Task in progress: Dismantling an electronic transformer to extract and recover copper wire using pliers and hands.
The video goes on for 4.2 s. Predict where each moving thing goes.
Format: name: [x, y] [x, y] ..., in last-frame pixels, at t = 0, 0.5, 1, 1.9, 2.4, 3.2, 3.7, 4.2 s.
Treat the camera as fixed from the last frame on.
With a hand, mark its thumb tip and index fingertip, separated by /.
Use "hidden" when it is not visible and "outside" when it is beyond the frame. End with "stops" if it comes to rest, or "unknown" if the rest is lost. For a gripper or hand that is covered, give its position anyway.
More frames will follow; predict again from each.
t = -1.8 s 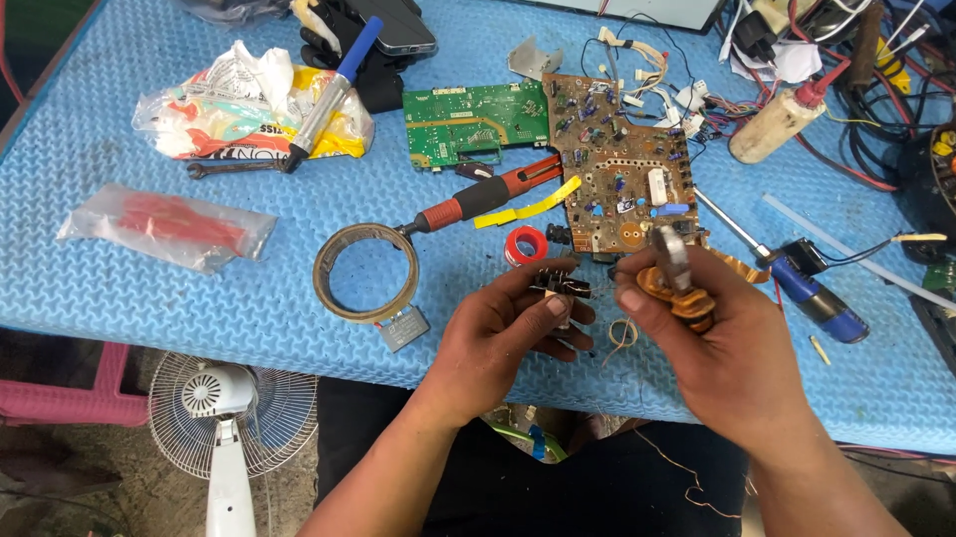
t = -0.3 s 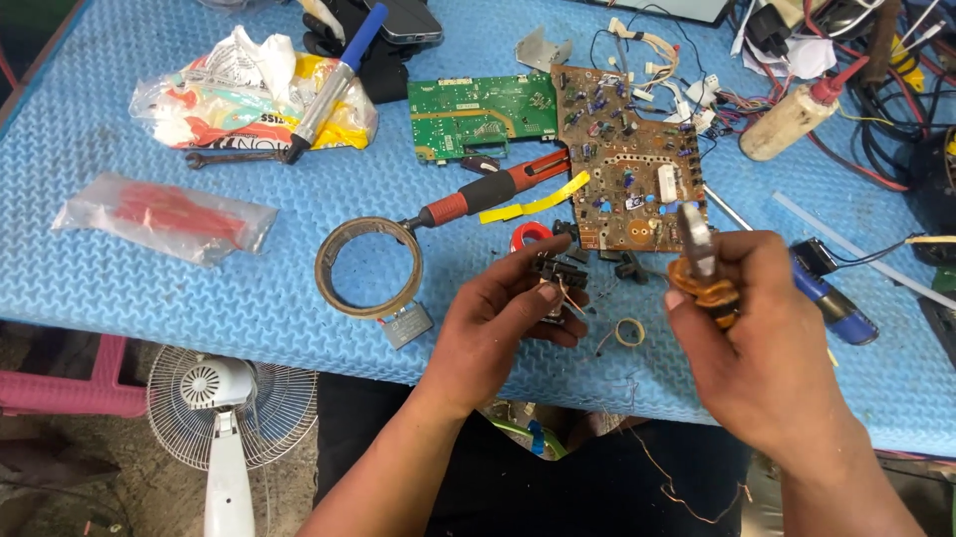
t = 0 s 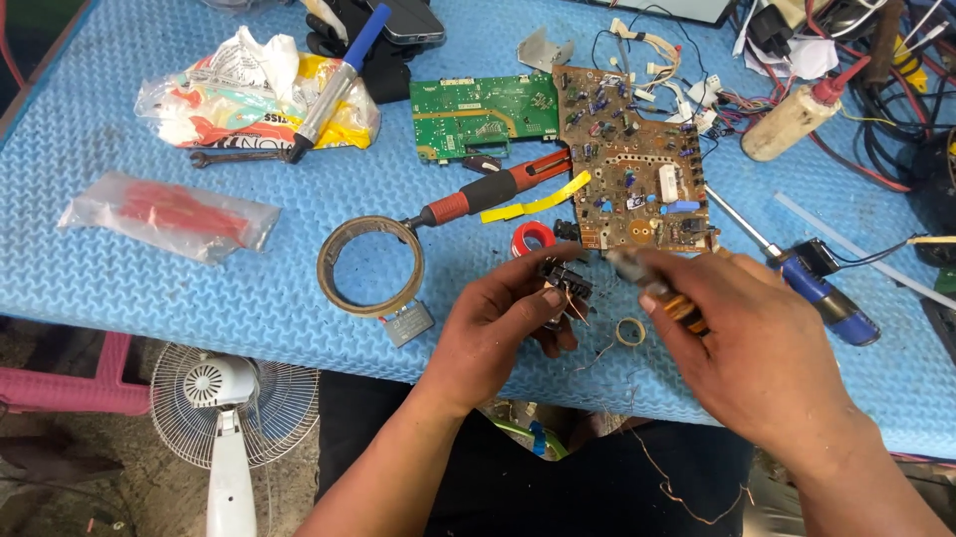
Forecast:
orange-handled cutting pliers: [660, 291] [636, 306] [637, 310] [642, 310] [643, 316] [654, 296] [641, 296] [639, 296]
left hand: [557, 293]/[582, 250] [562, 298]/[586, 252] [564, 303]/[585, 254] [566, 305]/[591, 268] [564, 302]/[582, 256] stops
right hand: [653, 303]/[639, 260] [656, 328]/[620, 259] [659, 333]/[617, 265] [660, 314]/[632, 278] [693, 320]/[634, 281] [680, 321]/[647, 250] [660, 306]/[627, 254] [662, 316]/[619, 254]

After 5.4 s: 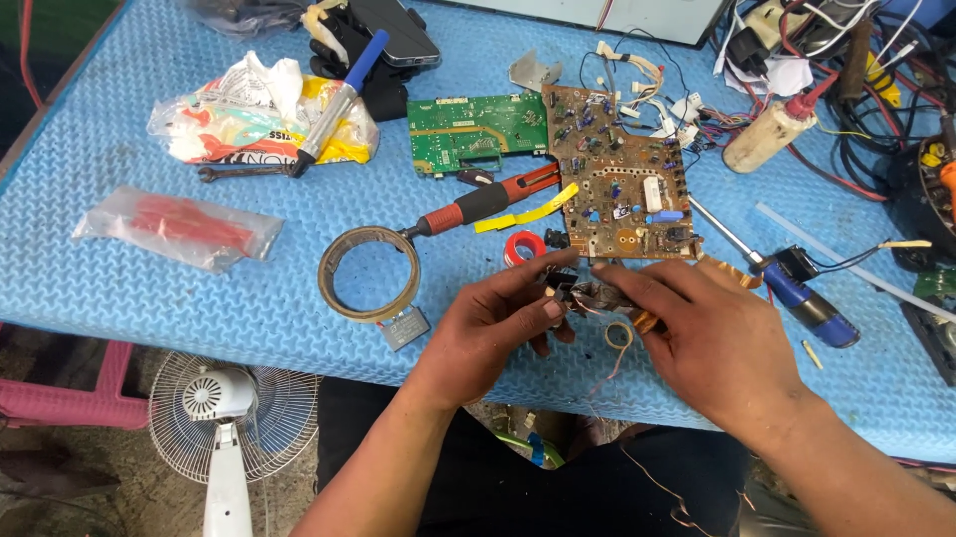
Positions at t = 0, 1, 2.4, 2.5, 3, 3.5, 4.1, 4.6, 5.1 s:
small transformer with copper winding: [559, 291] [559, 294] [540, 285] [543, 286] [550, 285] [548, 284] [548, 286] [551, 290] [555, 292]
orange-handled cutting pliers: [627, 304] [618, 305] [721, 323] [717, 330] [704, 327] [727, 342] stops
left hand: [560, 308]/[576, 254] [546, 295]/[566, 254] [526, 291]/[548, 243] [530, 290]/[546, 241] [545, 300]/[545, 247] [546, 295]/[543, 248] [539, 288]/[537, 256] stops
right hand: [645, 320]/[603, 266] [625, 317]/[607, 276] [695, 343]/[738, 297] [694, 354]/[731, 305] [692, 359]/[702, 298] [624, 332]/[633, 290] [577, 285]/[575, 272] [575, 290]/[571, 281] [584, 288]/[585, 270]

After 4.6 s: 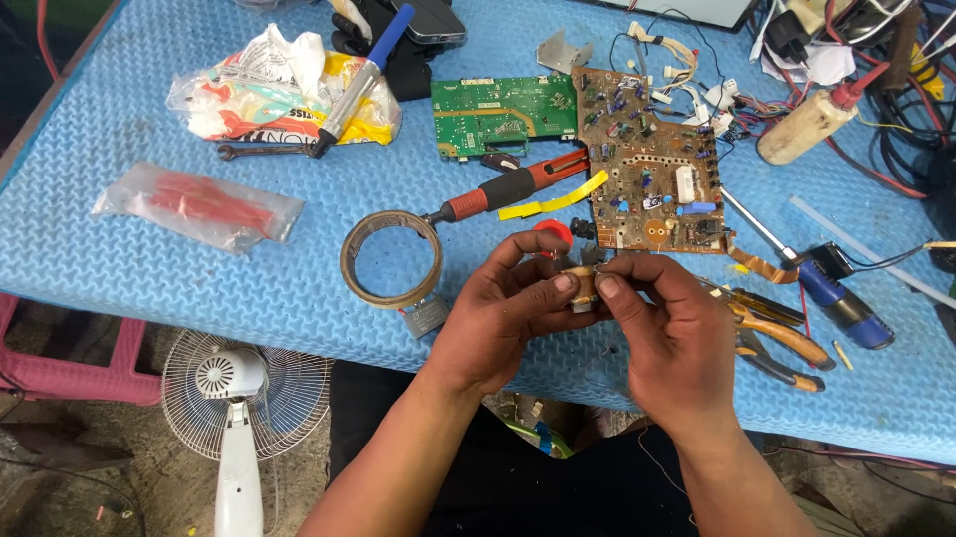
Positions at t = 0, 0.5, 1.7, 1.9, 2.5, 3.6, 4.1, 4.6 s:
small transformer with copper winding: [583, 282] [586, 284] [599, 281] [598, 279] [604, 289] [621, 300] [590, 290] [567, 287]
left hand: [569, 282]/[563, 254] [575, 285]/[566, 254] [584, 297]/[591, 241] [587, 298]/[588, 232] [600, 313]/[593, 262] [609, 336]/[615, 269] [591, 315]/[591, 248] [588, 310]/[586, 251]
right hand: [609, 283]/[603, 274] [618, 281]/[617, 262] [631, 296]/[637, 269] [627, 312]/[648, 244] [621, 321]/[630, 266] [645, 317]/[648, 277] [667, 318]/[685, 275] [721, 345]/[745, 296]

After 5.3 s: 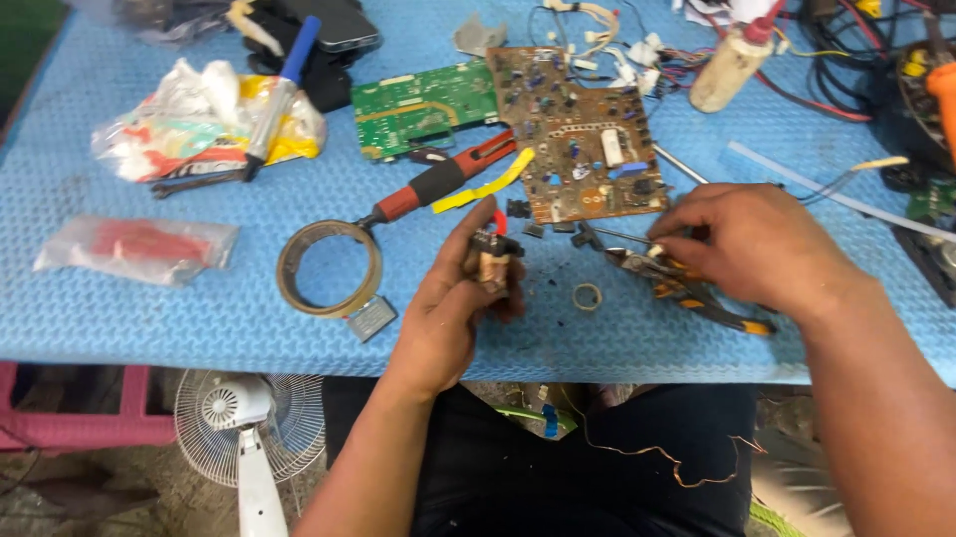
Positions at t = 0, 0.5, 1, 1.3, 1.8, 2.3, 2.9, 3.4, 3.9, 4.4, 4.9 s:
small transformer with copper winding: [494, 261] [494, 260] [507, 268] [507, 270] [498, 269] [484, 262] [476, 264] [497, 262] [574, 275] [586, 301] [564, 300]
thin metal tool with dark handle: [662, 243] [721, 166] [564, 297] [551, 299] [531, 297] hidden hidden [585, 285] [655, 303] [671, 301] [672, 308]
left hand: [486, 288]/[490, 203] [485, 271]/[504, 209] [497, 291]/[519, 215] [499, 296]/[525, 224] [475, 243]/[515, 217] [460, 242]/[490, 242] [446, 244]/[478, 237] [478, 264]/[500, 223] [552, 299]/[556, 250] [569, 328]/[565, 243] [577, 339]/[544, 294]
right hand: [665, 243]/[657, 239] [738, 173]/[742, 154] [591, 320]/[557, 283] [581, 320]/[544, 281] [563, 320]/[526, 284] [545, 319]/[496, 277] [522, 313]/[492, 268] [556, 313]/[567, 272] [593, 305]/[591, 274] [623, 310]/[597, 271] [602, 308]/[598, 272]

